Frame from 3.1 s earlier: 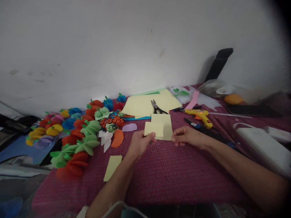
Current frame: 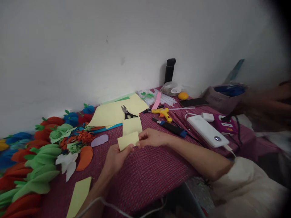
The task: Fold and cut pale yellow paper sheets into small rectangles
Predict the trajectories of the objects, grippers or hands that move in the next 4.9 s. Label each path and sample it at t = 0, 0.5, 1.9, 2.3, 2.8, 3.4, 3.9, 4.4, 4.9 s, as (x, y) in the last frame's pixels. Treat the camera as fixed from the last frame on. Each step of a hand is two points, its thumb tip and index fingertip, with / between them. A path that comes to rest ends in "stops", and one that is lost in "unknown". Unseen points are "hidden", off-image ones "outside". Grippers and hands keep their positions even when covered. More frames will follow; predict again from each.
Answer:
small folded pale yellow paper: (128, 141) (131, 138) (134, 173) (140, 182) (121, 198) (78, 194) (82, 200) stops
left hand: (131, 145)/(132, 150) (131, 146)/(131, 151) (130, 178)/(132, 180) (135, 184)/(138, 191) (110, 201)/(116, 210) outside outside/(68, 212) outside/(76, 214) outside/(78, 214)
right hand: (139, 144)/(141, 146) (140, 143)/(143, 146) (138, 176)/(142, 172) (134, 180)/(131, 166) (109, 189)/(114, 187) (66, 187)/(73, 183) (70, 192)/(78, 186) (71, 195)/(71, 193) outside/(65, 204)

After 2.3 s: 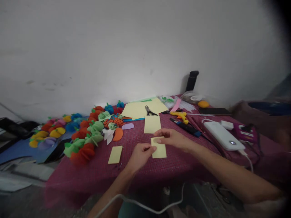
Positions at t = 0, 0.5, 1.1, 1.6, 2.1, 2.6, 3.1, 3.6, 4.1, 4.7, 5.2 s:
small folded pale yellow paper: (159, 148) (145, 155) (117, 150) (116, 158) (115, 155) stops
left hand: (156, 148)/(156, 155) (139, 154)/(141, 163) (98, 163)/(100, 160) (103, 170)/(110, 159) (107, 173)/(114, 162) (109, 175)/(115, 163) (112, 160)/(114, 150) unknown
right hand: (157, 142)/(154, 138) (139, 146)/(142, 147) (112, 144)/(114, 144) (111, 150)/(114, 150) (112, 150)/(111, 150) (113, 161)/(109, 154) (116, 155)/(114, 152) (117, 155)/(113, 149) (116, 163)/(108, 155) (125, 152)/(120, 139) (140, 124)/(139, 121)

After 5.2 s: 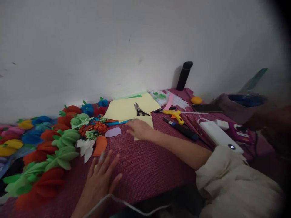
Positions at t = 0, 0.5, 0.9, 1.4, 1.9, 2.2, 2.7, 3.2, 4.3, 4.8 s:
pale yellow paper sheet: (145, 127) (145, 127) (143, 127) (136, 130) (142, 137) (145, 142) (143, 142) (143, 142) (140, 151) (142, 154)
left hand: (119, 173)/(120, 157) (151, 152)/(147, 139) (139, 137)/(130, 124) (133, 133)/(135, 132) (136, 135)/(139, 133) (135, 137)/(137, 133) (133, 137)/(135, 137) (131, 140)/(133, 140) (139, 140)/(138, 146) (140, 141)/(140, 147)
right hand: (128, 131)/(127, 126) (149, 118)/(149, 112) (147, 114)/(147, 116) (143, 124)/(141, 125) (147, 133)/(144, 135) (149, 131)/(144, 131) (149, 132)/(145, 133) (151, 132)/(147, 134) (144, 143)/(138, 134) (141, 141)/(142, 143)

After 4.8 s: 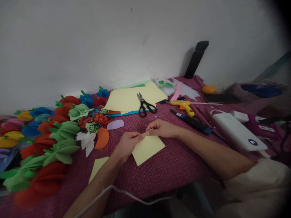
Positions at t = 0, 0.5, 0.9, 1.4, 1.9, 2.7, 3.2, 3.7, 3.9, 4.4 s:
pale yellow paper sheet: (148, 149) (151, 143) (152, 144) (150, 150) (150, 151) (149, 151) (159, 132) (150, 152) (149, 153) (148, 154)
left hand: (146, 135)/(146, 142) (145, 134)/(146, 140) (145, 135)/(147, 139) (148, 137)/(148, 143) (148, 138)/(147, 144) (146, 138)/(146, 144) (135, 131)/(137, 136) (146, 138)/(144, 145) (149, 139)/(146, 147) (147, 140)/(146, 148)
right hand: (147, 135)/(148, 137) (149, 130)/(150, 132) (150, 131)/(152, 133) (148, 136)/(150, 138) (149, 136)/(150, 138) (147, 137)/(148, 139) (158, 121)/(159, 123) (149, 137)/(150, 140) (149, 139)/(149, 140) (154, 131)/(153, 133)

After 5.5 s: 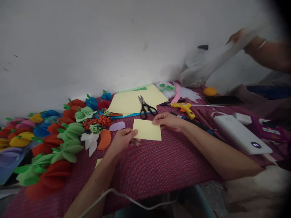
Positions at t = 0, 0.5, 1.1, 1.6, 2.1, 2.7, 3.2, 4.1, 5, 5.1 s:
pale yellow paper sheet: (147, 130) (142, 127) (141, 123) (142, 125) (141, 127) (141, 125) (140, 130) (141, 135) (143, 133) (143, 132)
left hand: (138, 131)/(138, 137) (142, 131)/(145, 138) (147, 137)/(148, 141) (140, 131)/(141, 135) (141, 130)/(139, 138) (140, 129)/(140, 139) (128, 124)/(131, 128) (139, 133)/(137, 135) (138, 130)/(138, 132) (138, 130)/(137, 131)
right hand: (153, 123)/(154, 124) (152, 125)/(153, 126) (151, 125)/(151, 125) (151, 130)/(150, 129) (150, 132)/(149, 131) (150, 130)/(148, 129) (146, 127)/(146, 131) (148, 125)/(147, 127) (150, 120)/(150, 123) (150, 120)/(150, 124)

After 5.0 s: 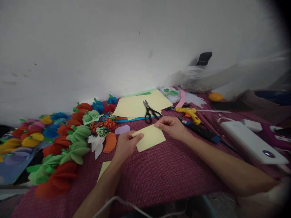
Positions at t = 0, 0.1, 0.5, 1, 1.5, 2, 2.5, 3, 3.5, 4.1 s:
pale yellow paper sheet: (149, 137) (149, 136) (148, 135) (150, 137) (151, 150) (144, 139) (145, 137) (143, 136) (141, 133) (142, 132)
left hand: (144, 135)/(143, 136) (144, 134)/(143, 135) (144, 134)/(143, 134) (145, 135)/(144, 137) (150, 141)/(149, 146) (143, 133)/(142, 136) (142, 132)/(143, 132) (143, 133)/(144, 135) (141, 131)/(142, 132) (139, 128)/(141, 127)
right hand: (156, 125)/(156, 127) (156, 125)/(156, 129) (155, 127)/(160, 132) (156, 124)/(158, 128) (152, 133)/(152, 136) (154, 128)/(155, 137) (152, 132)/(154, 138) (149, 140)/(150, 145) (147, 143)/(149, 148) (150, 134)/(153, 141)

